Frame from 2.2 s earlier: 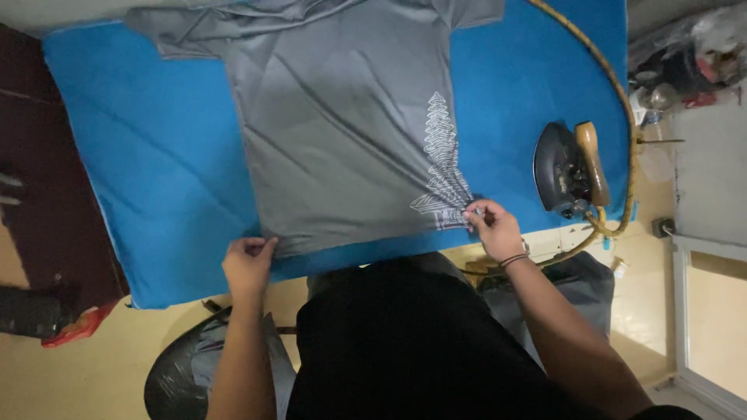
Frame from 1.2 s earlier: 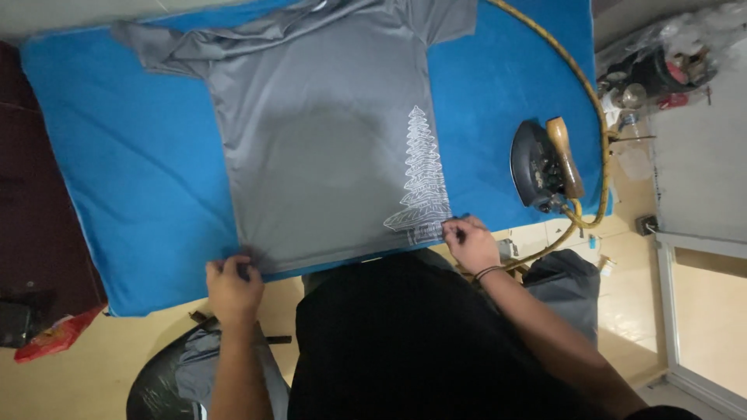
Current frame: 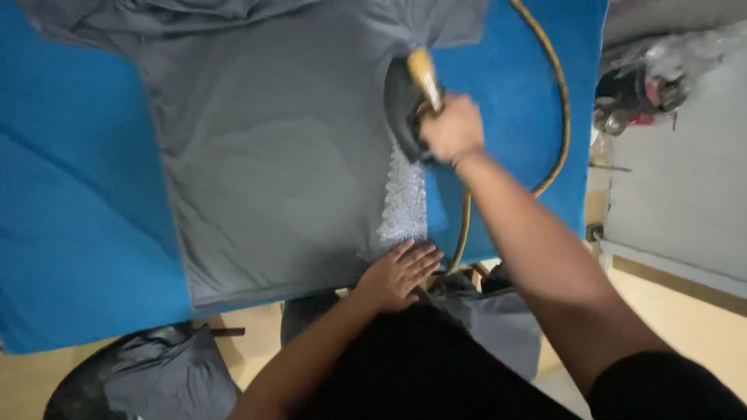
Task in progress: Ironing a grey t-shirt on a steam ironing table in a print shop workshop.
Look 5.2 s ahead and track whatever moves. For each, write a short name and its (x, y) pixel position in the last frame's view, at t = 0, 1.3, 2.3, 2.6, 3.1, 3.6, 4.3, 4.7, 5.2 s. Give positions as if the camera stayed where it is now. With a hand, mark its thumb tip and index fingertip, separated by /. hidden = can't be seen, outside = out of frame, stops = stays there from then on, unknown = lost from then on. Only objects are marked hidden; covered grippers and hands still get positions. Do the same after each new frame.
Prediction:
grey printed t-shirt: (286, 146) (286, 146) (286, 146) (286, 146) (286, 146) (286, 146) (286, 146) (307, 139) (342, 133)
black steam iron with wooden handle: (417, 105) (419, 206) (322, 112) (264, 103) (267, 145) (222, 148) (428, 276) (491, 222) (486, 180)
left hand: (419, 300)/(439, 264) (205, 253)/(184, 245) (211, 276)/(180, 263) (207, 280)/(175, 268) (216, 284)/(188, 266) (212, 281)/(194, 263) (201, 260)/(172, 243) (196, 270)/(186, 260) (231, 274)/(229, 265)
right hand: (427, 114)/(434, 112) (443, 217)/(443, 213) (345, 125)/(355, 121) (288, 113)/(296, 99) (295, 148)/(294, 144) (252, 149)/(255, 136) (461, 288)/(445, 275) (488, 229)/(496, 203) (450, 250)/(450, 240)

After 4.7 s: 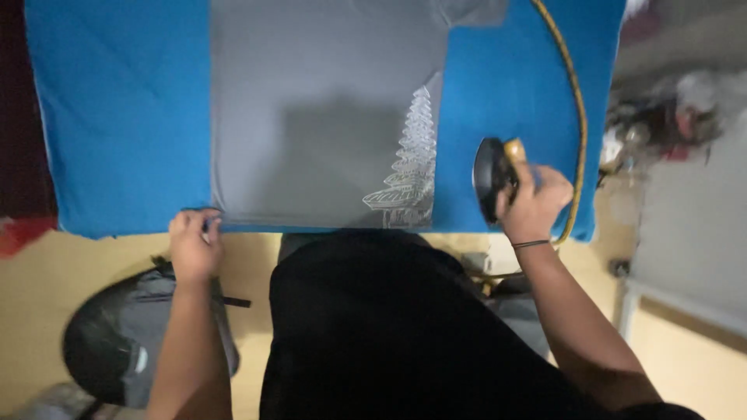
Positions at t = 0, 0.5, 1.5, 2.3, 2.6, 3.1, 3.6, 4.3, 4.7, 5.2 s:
grey printed t-shirt: (327, 87) (357, 89) (324, 77) (333, 102) (327, 99) (331, 105) stops
black steam iron with wooden handle: (502, 181) (499, 137) (499, 137) (499, 137) (499, 137) (499, 137) (424, 166) (339, 169) (262, 154) (286, 168)
left hand: (219, 220)/(210, 210) (250, 226)/(249, 218) (218, 154)/(173, 118) (218, 139)/(206, 133) (219, 137)/(207, 131) (278, 169)/(256, 130) (265, 170)/(260, 146) (256, 176)/(247, 139) (208, 180)/(190, 148) (222, 200)/(180, 179)
right hand: (500, 193)/(509, 167) (462, 218)/(462, 209) (427, 152)/(427, 142) (432, 138)/(439, 130) (431, 137)/(438, 130) (460, 157)/(500, 134) (452, 183)/(458, 154) (358, 190)/(354, 179) (280, 171)/(279, 168) (303, 184)/(302, 180)

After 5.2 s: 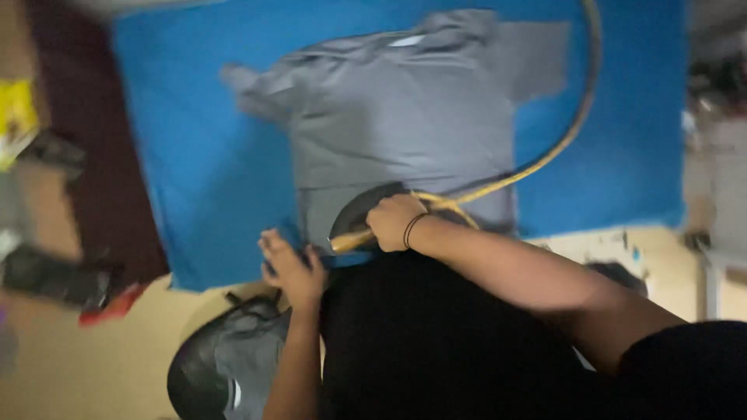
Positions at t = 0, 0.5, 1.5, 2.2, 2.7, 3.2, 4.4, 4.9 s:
grey printed t-shirt: (403, 140) (403, 140) outside (422, 62) (486, 31) (434, 3) (440, 121) (429, 140)
black steam iron with wooden handle: (373, 218) (580, 158) (635, 125) stops
left hand: (310, 244)/(273, 227) (501, 187)/(507, 165) outside unknown
right hand: (389, 231)/(386, 225) (582, 177)/(601, 149) outside (596, 68)/(611, 4) outside unknown

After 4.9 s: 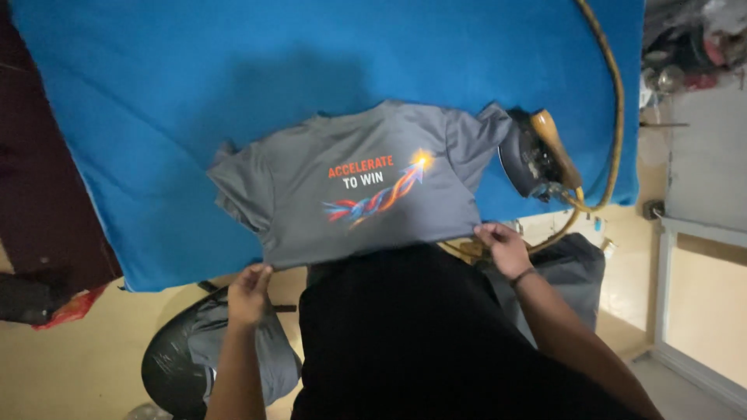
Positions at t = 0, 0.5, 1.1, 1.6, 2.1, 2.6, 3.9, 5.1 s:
grey printed t-shirt: (364, 187) (362, 194) (368, 194) (366, 203) (344, 214) (366, 202) (354, 225) (354, 225)
black steam iron with wooden handle: (538, 154) (539, 151) (577, 136) (577, 136) (577, 136) (577, 136) (577, 136) (478, 220)
left hand: (268, 279)/(267, 272) (238, 210)/(220, 216) (233, 234)/(218, 233) (239, 225)/(223, 224) (436, 154)/(437, 139) (433, 144)/(426, 139) (429, 146)/(420, 144) (421, 136)/(415, 130)
right hand: (478, 231)/(478, 234) (561, 165)/(592, 158) (483, 159)/(500, 147) (516, 185)/(521, 192) (496, 181)/(497, 184) (501, 194)/(513, 168) (450, 200)/(488, 160) (490, 235)/(486, 224)

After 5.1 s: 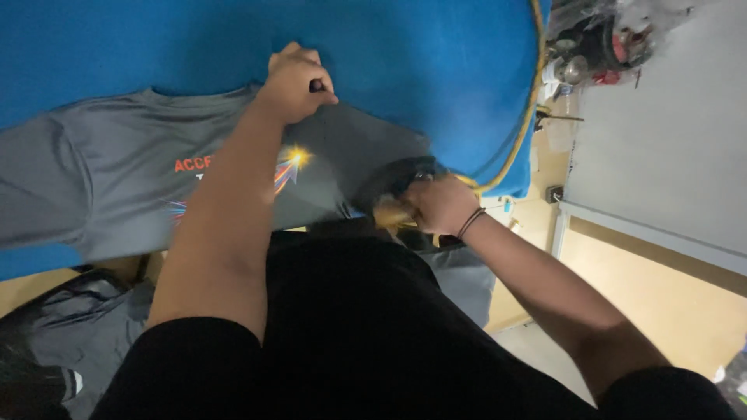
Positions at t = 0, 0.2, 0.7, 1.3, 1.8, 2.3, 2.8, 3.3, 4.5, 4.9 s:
grey printed t-shirt: (210, 169) (210, 169) (210, 169) (210, 169) (210, 169) (210, 169) (210, 169) (210, 169) (297, 234) outside
black steam iron with wooden handle: (399, 195) (391, 159) (409, 156) (350, 168) (265, 172) (217, 165) (211, 166) (183, 174) (448, 137) (530, 154)
left hand: (334, 101)/(326, 95) (335, 102)/(326, 92) (283, 122)/(269, 109) (208, 152)/(192, 150) (177, 143)/(162, 146) (193, 126)/(179, 127) (66, 195)/(48, 195) (131, 241)/(110, 262) (214, 224)/(188, 217) outside
right hand: (417, 211)/(413, 199) (408, 178)/(409, 169) (426, 170)/(426, 161) (362, 186)/(369, 178) (285, 195)/(286, 180) (241, 192)/(241, 184) (224, 177)/(228, 175) (182, 184)/(192, 177) (456, 146)/(486, 96) (445, 267)/(427, 230)

